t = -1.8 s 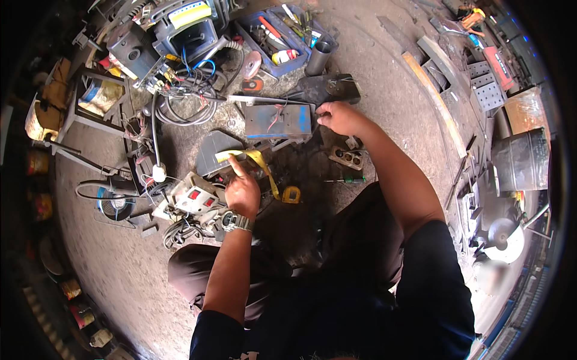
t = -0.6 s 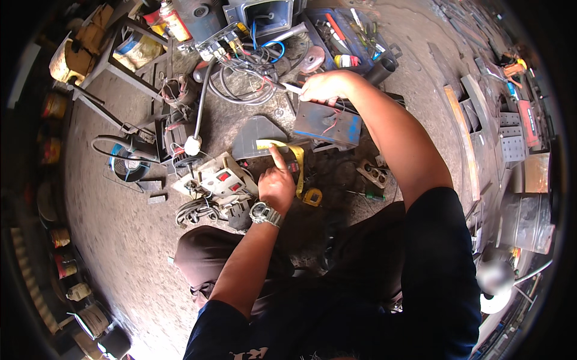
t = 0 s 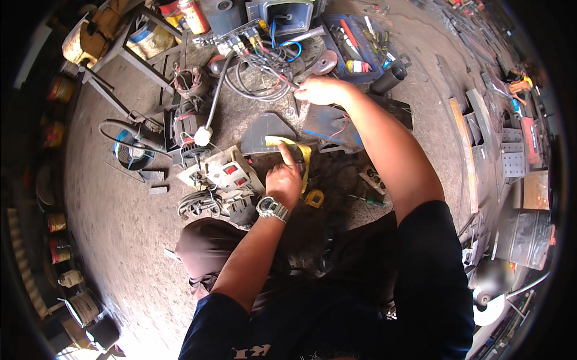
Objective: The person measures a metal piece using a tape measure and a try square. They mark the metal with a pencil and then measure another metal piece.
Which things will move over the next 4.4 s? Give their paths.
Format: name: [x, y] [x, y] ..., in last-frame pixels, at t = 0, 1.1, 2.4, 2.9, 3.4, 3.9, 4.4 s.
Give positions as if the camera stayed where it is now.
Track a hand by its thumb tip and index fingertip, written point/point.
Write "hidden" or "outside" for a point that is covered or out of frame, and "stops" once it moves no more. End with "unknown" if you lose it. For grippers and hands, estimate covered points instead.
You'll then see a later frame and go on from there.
yellow tape measure: [314, 199] [322, 202] [322, 201] [325, 198] [328, 192] [325, 195] [319, 200]
short white marking pencil: hidden hidden hidden hidden hidden [369, 177] [384, 153]
left hand: [292, 168]/[276, 142] [283, 163]/[270, 137] [283, 162]/[268, 137] [279, 167]/[264, 141] [277, 171]/[265, 145] [281, 169]/[267, 143] [286, 167]/[270, 141]
right hand: [297, 96]/[303, 99] [450, 159]/[456, 148] [462, 155]/[459, 146] [368, 198]/[367, 197] [363, 190]/[363, 190] [372, 184]/[369, 176] [391, 157]/[382, 148]

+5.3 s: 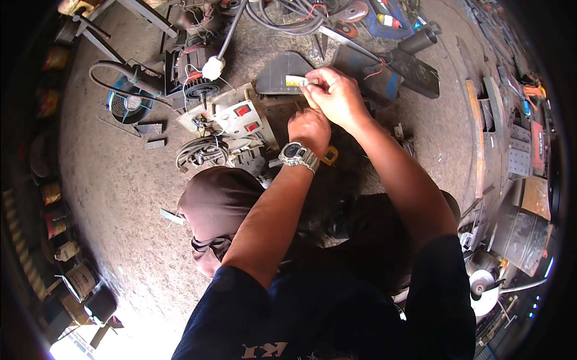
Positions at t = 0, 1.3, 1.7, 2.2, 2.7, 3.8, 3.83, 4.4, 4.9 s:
short white marking pencil: [310, 82] [299, 89] stops
left hand: [318, 116]/[305, 105] [325, 122]/[317, 114] [327, 120]/[320, 113] stops
right hand: [310, 86]/[310, 78] [301, 90]/[303, 84] stops

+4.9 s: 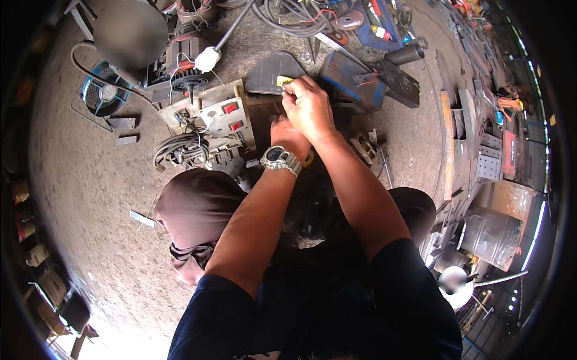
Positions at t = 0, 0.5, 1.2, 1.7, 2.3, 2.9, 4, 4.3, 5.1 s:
right hand: [286, 92]/[289, 88] [293, 90]/[297, 86] [290, 91]/[291, 85] [288, 91]/[290, 86] [288, 92]/[290, 87] [294, 90]/[297, 84] [284, 90]/[285, 84] [284, 91]/[283, 84] [295, 93]/[289, 75]

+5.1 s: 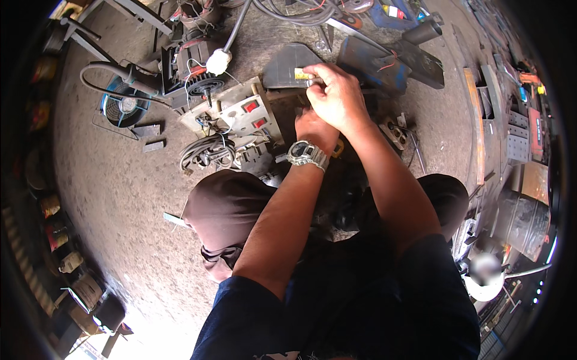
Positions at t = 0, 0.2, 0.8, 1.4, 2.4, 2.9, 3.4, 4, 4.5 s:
yellow tape measure: [337, 148] [338, 148] [338, 147] [341, 103] [337, 148] [339, 146] [339, 146] [340, 146] [345, 149]
short white marking pencil: [314, 82] hidden hidden hidden [304, 64] [334, 70] hidden hidden hidden
left hand: [336, 113]/[328, 106] [336, 109]/[326, 105] [328, 111]/[320, 109] [327, 111]/[316, 94] [324, 115]/[306, 79] [323, 117]/[303, 80] [326, 116]/[304, 81] [325, 115]/[302, 82] [343, 108]/[333, 100]
right hand: [315, 84]/[306, 66] [316, 92]/[304, 73] [307, 81]/[306, 80] [300, 69]/[296, 66] [310, 60]/[307, 54] [339, 74]/[333, 64] [345, 91]/[347, 78] [334, 89]/[334, 77] [351, 82]/[350, 74]

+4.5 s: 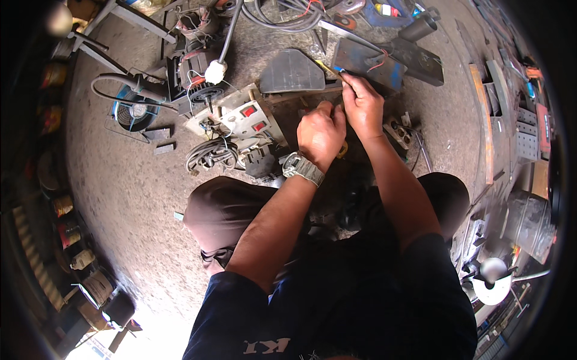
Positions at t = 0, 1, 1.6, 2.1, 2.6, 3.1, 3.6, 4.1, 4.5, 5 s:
steel try square: [357, 38] [357, 38] [357, 38] [357, 38] [357, 38] [361, 44] [401, 43] [438, 60] [317, 104] [296, 88]
left hand: [339, 109]/[329, 102] [312, 95]/[312, 94] [331, 148]/[339, 135] [311, 127]/[310, 127] [327, 105]/[330, 116] [296, 95]/[300, 91] [299, 88]/[305, 89] [329, 116]/[333, 133] [268, 109]/[264, 89] [272, 98]/[268, 72]
right hand: [346, 84]/[344, 76] [340, 99]/[342, 98] [350, 148]/[347, 142] [398, 132]/[395, 122] [405, 81]/[403, 84] [397, 73]/[396, 72] [437, 70]/[438, 70] [454, 119]/[449, 116] [342, 151]/[340, 146] [306, 123]/[306, 117]

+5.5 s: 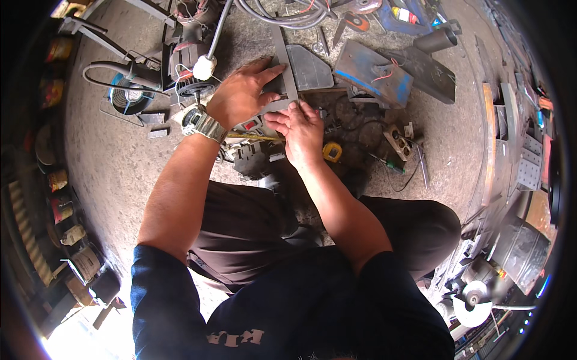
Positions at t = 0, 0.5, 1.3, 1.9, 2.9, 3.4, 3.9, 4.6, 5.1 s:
gray angled metal plate: [301, 70] [302, 70] [302, 74] [303, 74] [302, 73] [301, 73] [301, 74] [362, 153] [358, 128]
steel try square: [287, 72] [283, 69] [278, 74] [278, 75] [282, 69] [281, 72] [281, 73] [314, 128] [310, 113]
left hand: [276, 95]/[285, 65] [276, 93]/[284, 62] [275, 103]/[278, 66] [272, 113]/[285, 70] [278, 114]/[285, 68] [280, 114]/[284, 68] [279, 114]/[285, 68] [343, 167]/[347, 149] [350, 161]/[350, 128]
right hand: [292, 102]/[283, 104] [292, 99]/[282, 100] [288, 100]/[280, 98] [289, 105]/[284, 98] [291, 102]/[287, 102] [290, 102]/[286, 101] [293, 94]/[296, 84] [362, 173]/[358, 151] [406, 173]/[396, 155]

